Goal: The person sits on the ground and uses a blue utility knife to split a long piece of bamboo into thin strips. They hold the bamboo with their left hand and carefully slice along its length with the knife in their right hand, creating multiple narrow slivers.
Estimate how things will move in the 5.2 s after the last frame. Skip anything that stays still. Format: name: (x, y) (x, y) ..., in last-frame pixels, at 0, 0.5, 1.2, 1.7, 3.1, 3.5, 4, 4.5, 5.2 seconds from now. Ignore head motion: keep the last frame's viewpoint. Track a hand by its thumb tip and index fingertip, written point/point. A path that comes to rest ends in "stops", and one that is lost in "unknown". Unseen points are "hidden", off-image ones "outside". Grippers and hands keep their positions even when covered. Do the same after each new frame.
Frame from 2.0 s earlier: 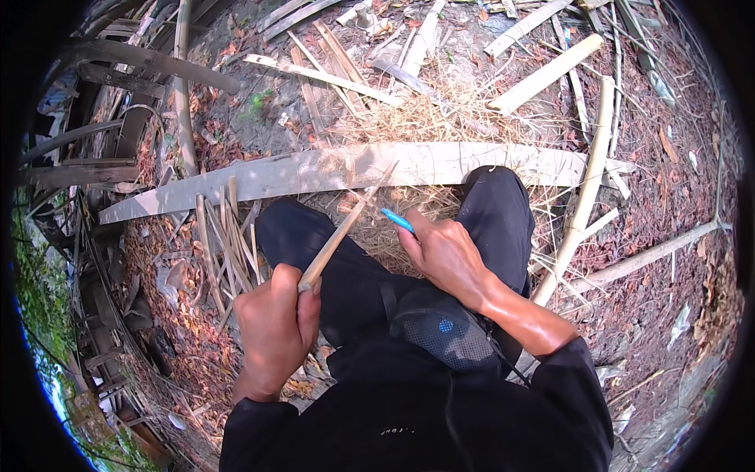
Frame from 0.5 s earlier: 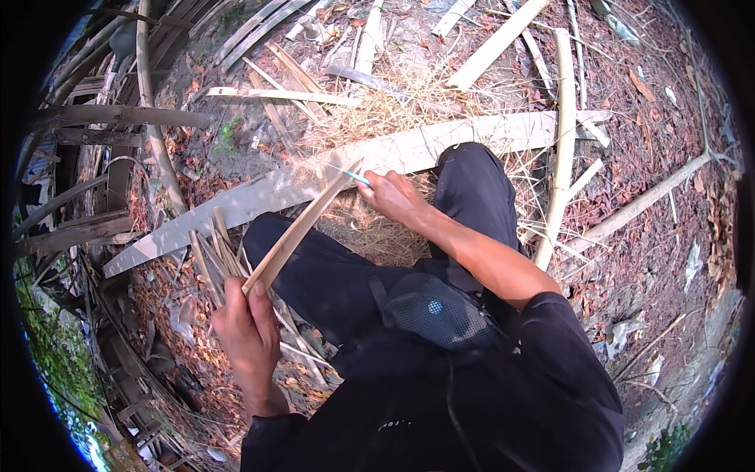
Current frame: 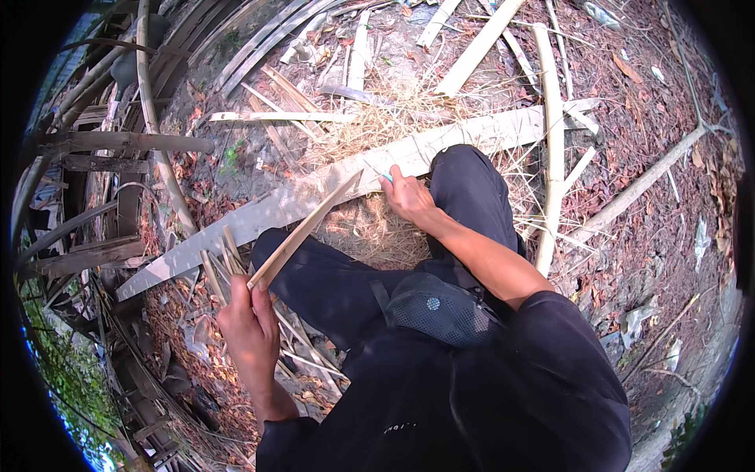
tapered bamboo piece: (303, 229) (329, 227) (302, 230) stops
blue-handled knife: (385, 176) (393, 180) (343, 225) (357, 212) (348, 221) (348, 237) (336, 231) (361, 207) (324, 244)
left hand: (258, 280)/(255, 290) (290, 289)/(285, 294) (289, 264)/(275, 278) (286, 267)/(272, 284) (286, 265)/(276, 277) (288, 271)/(279, 282) (279, 270)/(271, 281) (288, 276)/(277, 286) (282, 277)/(274, 287)
right hand: (381, 180)/(394, 176) (396, 187)/(404, 185) (360, 237)/(369, 227) (368, 226)/(382, 220) (355, 237)/(372, 232) (359, 243)/(375, 241) (344, 247)/(362, 240) (368, 216)/(383, 215) (338, 260)/(356, 252)

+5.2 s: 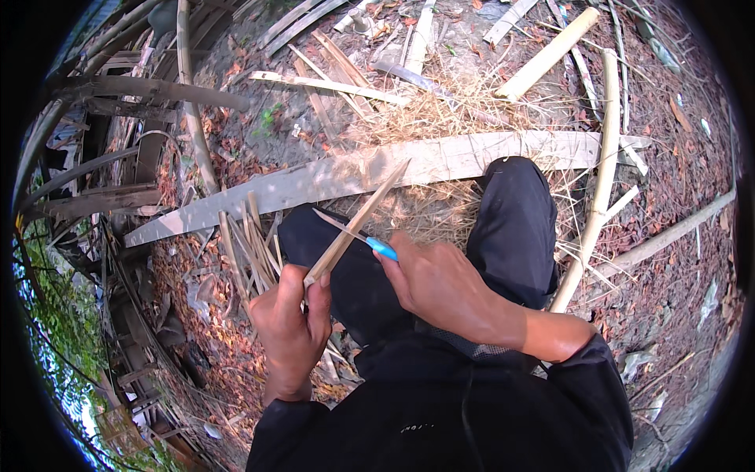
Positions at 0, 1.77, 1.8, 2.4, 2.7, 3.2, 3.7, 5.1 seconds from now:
tapered bamboo piece: (355, 224) (354, 214) (350, 207) (362, 218) (363, 217) (347, 210) (354, 210) (328, 207)
blue-handled knife: (370, 242) (392, 194) (389, 189) (379, 232) (382, 220) (380, 196) (386, 199) (395, 177)
left hand: (319, 274)/(310, 284) (305, 255)/(296, 268) (300, 250)/(291, 263) (321, 257)/(308, 256) (316, 261)/(310, 261) (286, 242)/(278, 254) (301, 244)/(290, 258) (261, 244)/(263, 246)
right hand: (384, 263)/(404, 257) (401, 209)/(414, 208) (399, 206)/(413, 206) (399, 257)/(413, 248) (398, 238)/(412, 235) (390, 214)/(400, 213) (399, 213)/(407, 213) (400, 186)/(411, 188)

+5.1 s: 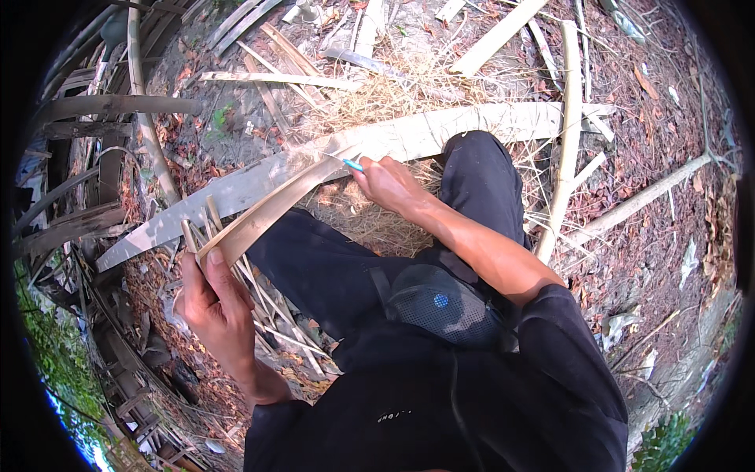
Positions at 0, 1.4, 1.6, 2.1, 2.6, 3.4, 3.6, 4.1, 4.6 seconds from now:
tapered bamboo piece: (276, 203) (305, 212) (297, 210) (292, 211) (275, 221) (282, 216) stops
blue-handled knife: (348, 163) (386, 155) (378, 158) (380, 157) (313, 198) (330, 183) (330, 184) (359, 157) (341, 173)
left hand: (213, 252)/(217, 253) (250, 269)/(253, 285) (241, 270)/(245, 285) (229, 274)/(237, 291) (235, 258)/(250, 284) (235, 261)/(256, 286) (233, 266)/(255, 285) (220, 262)/(243, 272) (217, 271)/(242, 271)
right hand: (354, 171)/(366, 172) (386, 158)/(396, 158) (374, 160)/(383, 162) (377, 162)/(388, 165) (322, 214)/(331, 207) (337, 196)/(352, 196) (339, 196)/(351, 190) (361, 171)/(371, 168) (353, 186)/(362, 181)

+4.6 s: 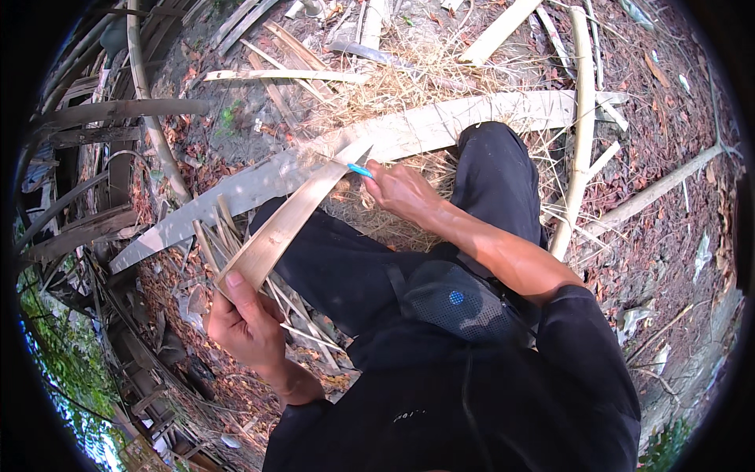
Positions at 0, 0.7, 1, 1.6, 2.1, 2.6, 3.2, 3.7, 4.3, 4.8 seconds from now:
tapered bamboo piece: (293, 214) (300, 221) (310, 220) (293, 213) (304, 221) (303, 219) (296, 219) (282, 229) (293, 219) (295, 226)
blue-handled knife: (354, 168) (373, 153) (391, 151) (375, 154) (389, 147) (396, 151) (385, 153) (302, 184) (401, 174) (361, 211)
left hand: (227, 272)/(253, 271) (253, 277)/(263, 282) (268, 281)/(277, 293) (227, 270)/(259, 280) (253, 279)/(275, 299) (250, 280)/(270, 295) (236, 284)/(262, 307) (243, 258)/(271, 285) (236, 247)/(261, 277) (269, 266)/(273, 282)
right hand: (366, 181)/(376, 175) (378, 161)/(386, 158) (394, 161)/(401, 155) (377, 164)/(389, 160) (390, 158)/(401, 158) (394, 156)/(404, 157) (385, 156)/(397, 156) (316, 211)/(335, 199) (404, 191)/(416, 188) (371, 227)/(389, 223)

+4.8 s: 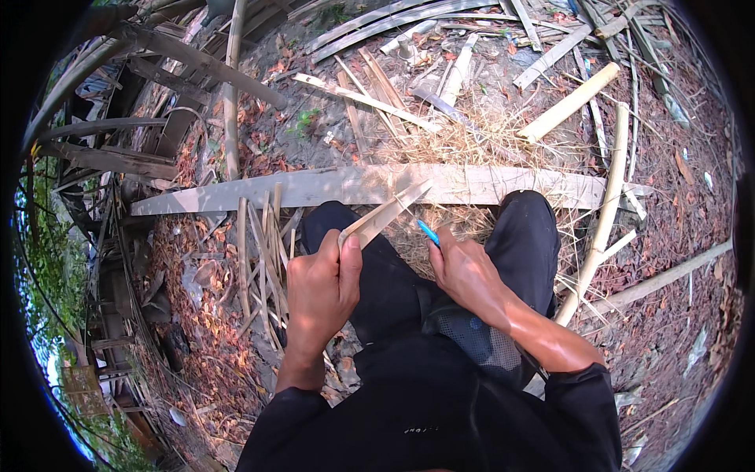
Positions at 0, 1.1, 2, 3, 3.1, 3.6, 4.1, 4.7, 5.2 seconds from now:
tapered bamboo piece: (383, 214) (383, 199) (372, 206) (379, 204) (376, 209) (381, 218) (388, 214) (402, 231) (400, 229)
blue-handled knife: (423, 227) (417, 194) (455, 210) (448, 188) (446, 190) (443, 185) (428, 191) (455, 188) (439, 220)
left hand: (352, 235)/(345, 252) (333, 213)/(335, 229) (305, 226)/(315, 258) (319, 237)/(324, 247) (323, 243)/(324, 258) (339, 260)/(326, 273) (342, 260)/(326, 270) (355, 295)/(342, 296) (360, 289)/(345, 288)
right hand: (428, 241)/(442, 244) (420, 209)/(431, 210) (458, 219)/(464, 216) (448, 199)/(455, 198) (449, 200)/(454, 200) (443, 194)/(449, 199) (435, 209)/(447, 209) (455, 196)/(462, 196) (451, 229)/(459, 230)

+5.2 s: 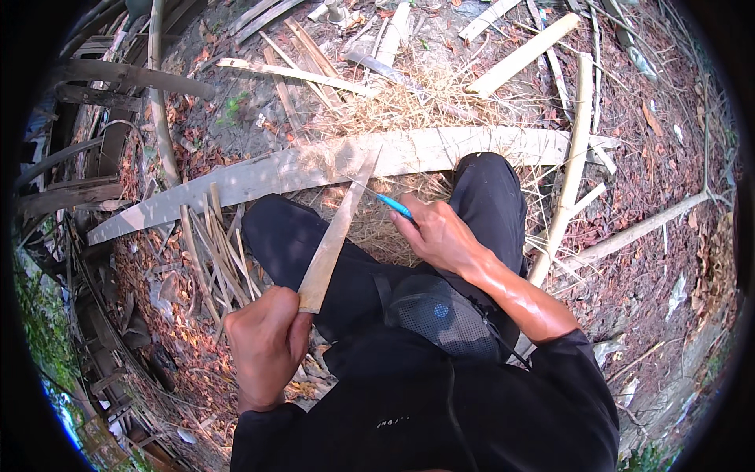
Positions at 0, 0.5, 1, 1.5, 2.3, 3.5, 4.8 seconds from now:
tapered bamboo piece: (337, 230) (334, 221) (333, 222) (322, 209) (323, 217) (306, 190) (334, 196)
blue-handled knife: (386, 201) (355, 272) (382, 220) (371, 180) (374, 206) (311, 193) (343, 210)
left hand: (304, 308)/(285, 314) (307, 283)/(286, 298) (311, 289)/(290, 305) (283, 263)/(270, 284) (288, 262)/(274, 283) (253, 214)/(266, 239) (304, 237)/(285, 271)
right hand: (401, 209)/(410, 208) (370, 288)/(392, 277) (389, 250)/(405, 242) (384, 197)/(393, 193) (391, 234)/(405, 226) (343, 233)/(354, 217) (367, 238)/(382, 222)

